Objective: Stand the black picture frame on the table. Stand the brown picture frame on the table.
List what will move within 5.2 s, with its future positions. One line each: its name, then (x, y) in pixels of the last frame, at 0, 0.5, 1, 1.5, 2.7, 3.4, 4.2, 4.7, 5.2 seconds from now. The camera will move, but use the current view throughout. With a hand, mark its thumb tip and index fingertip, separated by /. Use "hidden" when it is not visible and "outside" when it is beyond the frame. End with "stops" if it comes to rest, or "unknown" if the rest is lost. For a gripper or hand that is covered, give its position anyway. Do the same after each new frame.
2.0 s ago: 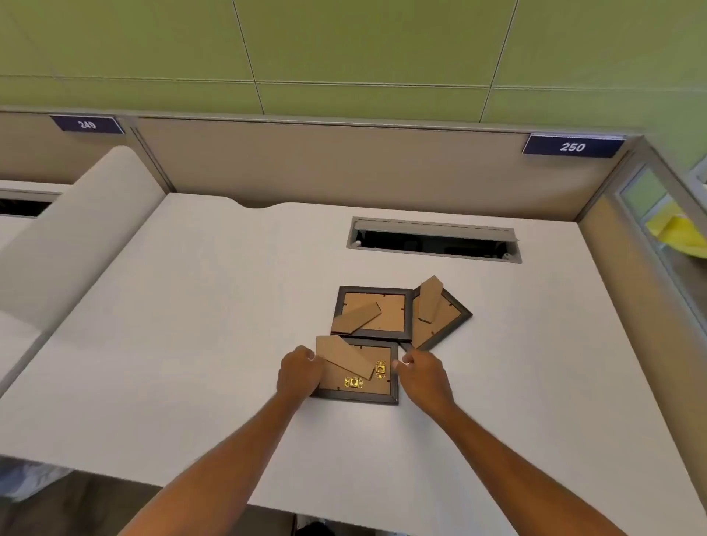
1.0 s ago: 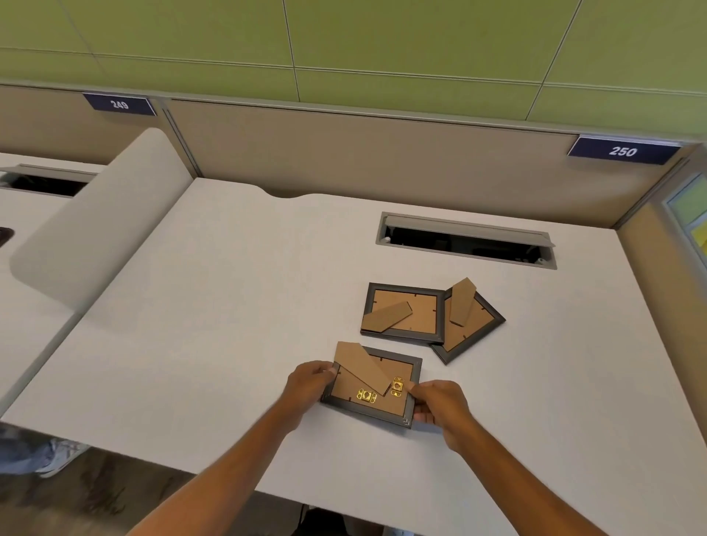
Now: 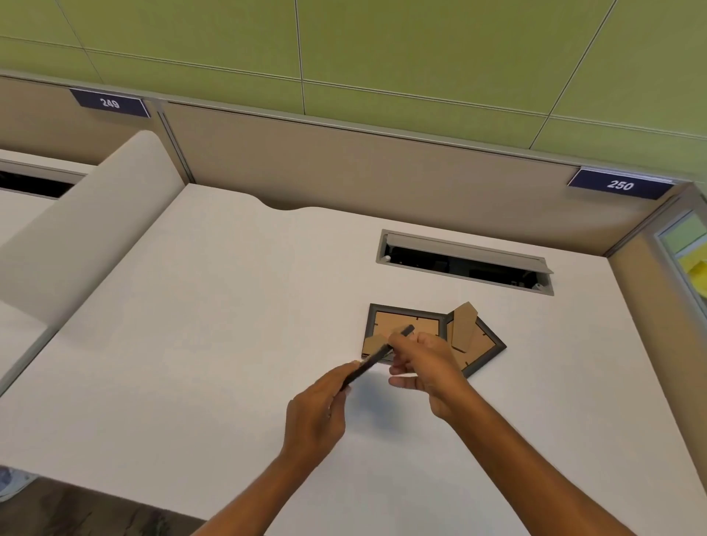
black picture frame with flower print: (376, 357) (345, 327) (326, 318) (297, 299) (261, 270) stops
left hand: (348, 386)/(352, 361) (320, 339)/(323, 315) (297, 327)/(302, 304) (269, 308)/(273, 288) (241, 285)/(244, 268) (241, 320)/(252, 320) (353, 333)/(356, 332) (359, 338)/(365, 334) (371, 359)/(364, 333)
right hand: (390, 334)/(392, 350) (394, 308)/(391, 314) (360, 299)/(356, 317) (322, 257)/(310, 280) (280, 230)/(266, 245) (328, 255)/(320, 275) (440, 326)/(440, 325) (439, 331)/(446, 331) (432, 310)/(429, 315)

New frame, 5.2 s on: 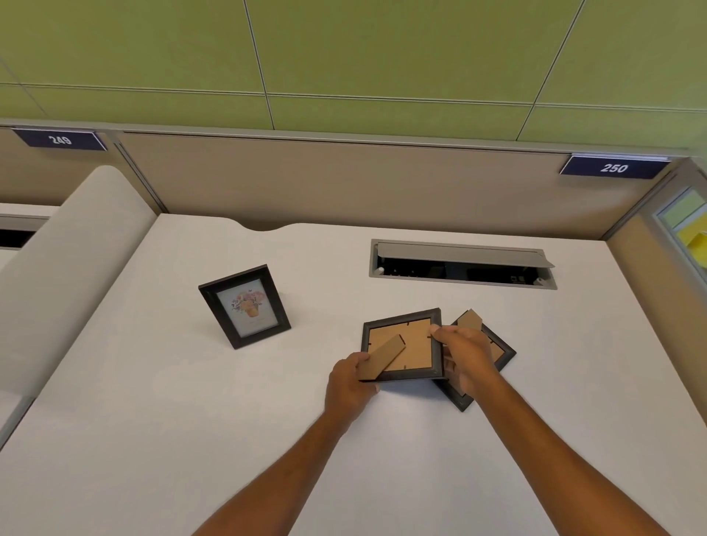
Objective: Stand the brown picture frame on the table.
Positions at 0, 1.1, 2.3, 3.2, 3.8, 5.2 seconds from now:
brown picture frame with donut print: (402, 346) (380, 314) (382, 315) (341, 293) (325, 278) (320, 284)
left hand: (377, 388)/(366, 359) (353, 349)/(353, 334) (341, 333)/(350, 316) (315, 316)/(321, 299) (302, 307)/(304, 290) (319, 347)/(295, 328)
right hand: (434, 329)/(433, 334) (416, 278)/(413, 282) (408, 285)/(396, 301) (371, 243)/(354, 267) (345, 230)/(334, 254) (362, 238)/(353, 265)

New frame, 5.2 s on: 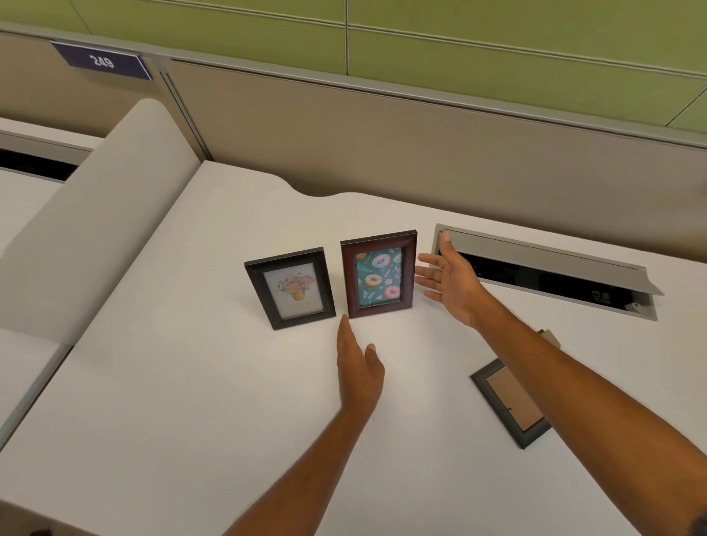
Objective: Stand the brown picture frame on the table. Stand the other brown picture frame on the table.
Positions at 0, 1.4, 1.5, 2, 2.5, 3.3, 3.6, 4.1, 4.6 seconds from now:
brown picture frame with birthday print: (518, 395) (543, 395) (542, 395) (548, 397) (546, 417) (500, 389) (494, 381) (491, 359) (487, 308)
left hand: (368, 347)/(342, 320) (494, 397)/(510, 390) (490, 396)/(503, 388) (479, 389)/(501, 367) (479, 394)/(517, 383) (462, 381)/(462, 365) (460, 368)/(452, 356) (457, 348)/(459, 335) (454, 305)/(457, 295)
right hand: (443, 233)/(418, 258) (555, 421)/(547, 437) (553, 422)/(547, 436) (577, 425)/(566, 427) (581, 432)/(561, 429) (581, 375)/(533, 378) (573, 362)/(523, 365) (563, 332)/(518, 332) (553, 278)/(513, 282)

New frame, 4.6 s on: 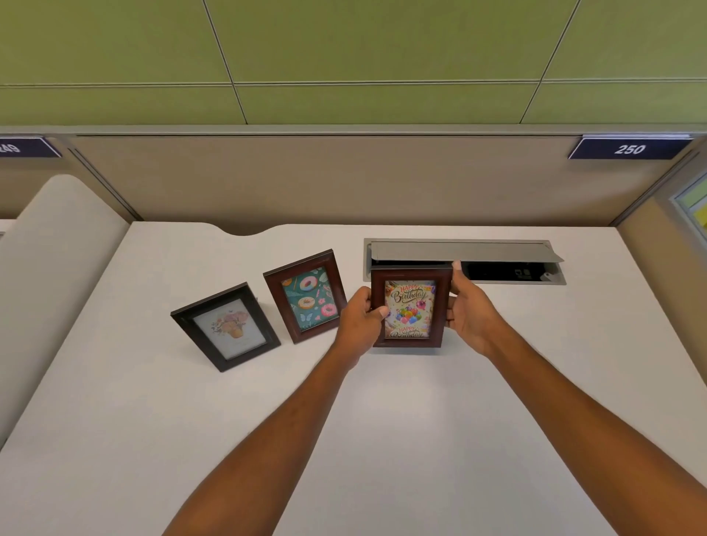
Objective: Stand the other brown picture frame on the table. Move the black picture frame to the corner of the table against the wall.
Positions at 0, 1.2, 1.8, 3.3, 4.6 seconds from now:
black picture frame with flower print: (228, 327) (228, 327) (228, 327) (228, 327) (190, 307)
left hand: (381, 310)/(382, 300) (376, 301)/(376, 292) (357, 361)/(351, 338) (160, 357)/(181, 366) (124, 290)/(158, 297)
right hand: (454, 267)/(426, 278) (447, 256)/(419, 272) (462, 287)/(441, 302) (258, 329)/(272, 329) (191, 317)/(219, 286)

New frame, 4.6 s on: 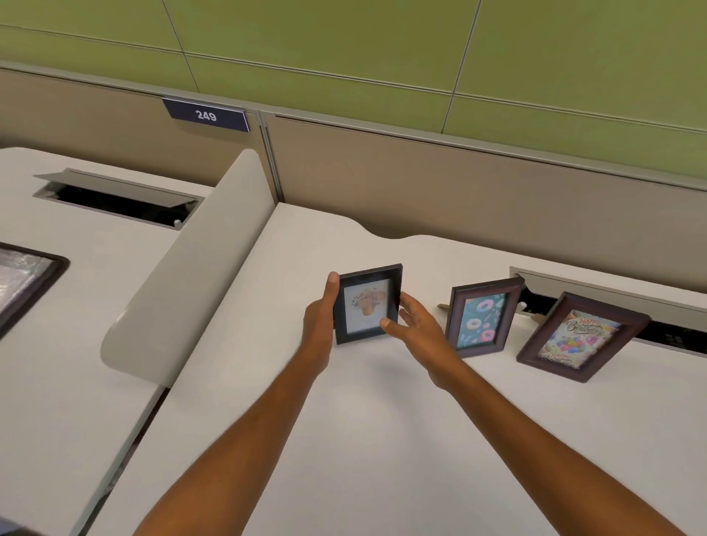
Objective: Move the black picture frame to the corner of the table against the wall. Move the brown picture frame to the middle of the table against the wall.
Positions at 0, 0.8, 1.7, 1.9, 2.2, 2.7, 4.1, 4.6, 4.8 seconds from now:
black picture frame with flower print: (367, 304) (294, 213) (290, 201) stops
left hand: (335, 278)/(358, 291) (259, 182)/(277, 191) (258, 178)/(278, 185) (254, 189)/(270, 201) (253, 211)/(263, 230) (309, 251)/(315, 261) (447, 295)/(450, 325) (453, 284)/(469, 304) (458, 269)/(470, 288)
right hand: (384, 317)/(401, 290) (310, 228)/(316, 203) (307, 217)/(314, 195) (309, 221)/(321, 198) (311, 233)/(325, 209) (333, 254)/(339, 233) (532, 297)/(537, 276) (530, 311)/(528, 281) (539, 300)/(530, 278)

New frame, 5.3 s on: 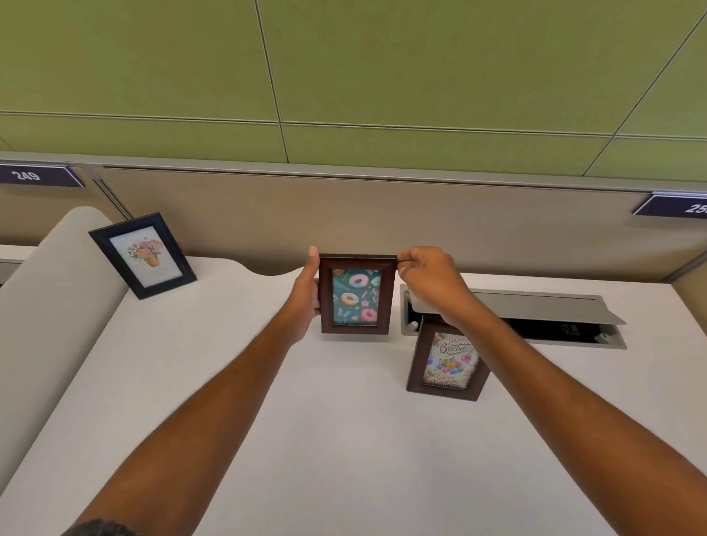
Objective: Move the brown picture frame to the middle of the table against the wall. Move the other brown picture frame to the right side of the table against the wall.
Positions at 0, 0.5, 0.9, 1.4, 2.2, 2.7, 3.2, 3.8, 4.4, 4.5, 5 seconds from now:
brown picture frame with donut print: (357, 294) (367, 279) stops
brown picture frame with birthday print: (451, 359) (451, 359) (451, 359) (451, 359) (451, 359) (451, 359) (443, 355) (440, 354) (468, 358) (484, 360) (581, 377)
left hand: (317, 248)/(345, 266) (332, 234)/(357, 255) (330, 237)/(356, 257) (303, 260)/(320, 281) (308, 334)/(319, 346) (378, 349)/(384, 359) (423, 353)/(414, 356) (414, 351)/(413, 357) (445, 347)/(439, 355) (459, 347)/(454, 354) (569, 361)/(560, 372)
right hand: (410, 269)/(396, 263) (411, 252)/(401, 251) (407, 251)/(400, 245) (415, 251)/(409, 243) (489, 299)/(483, 302) (554, 337)/(545, 347) (519, 333)/(500, 351) (513, 328)/(485, 341) (556, 337)/(518, 347) (575, 343)/(535, 353) outside/(652, 377)

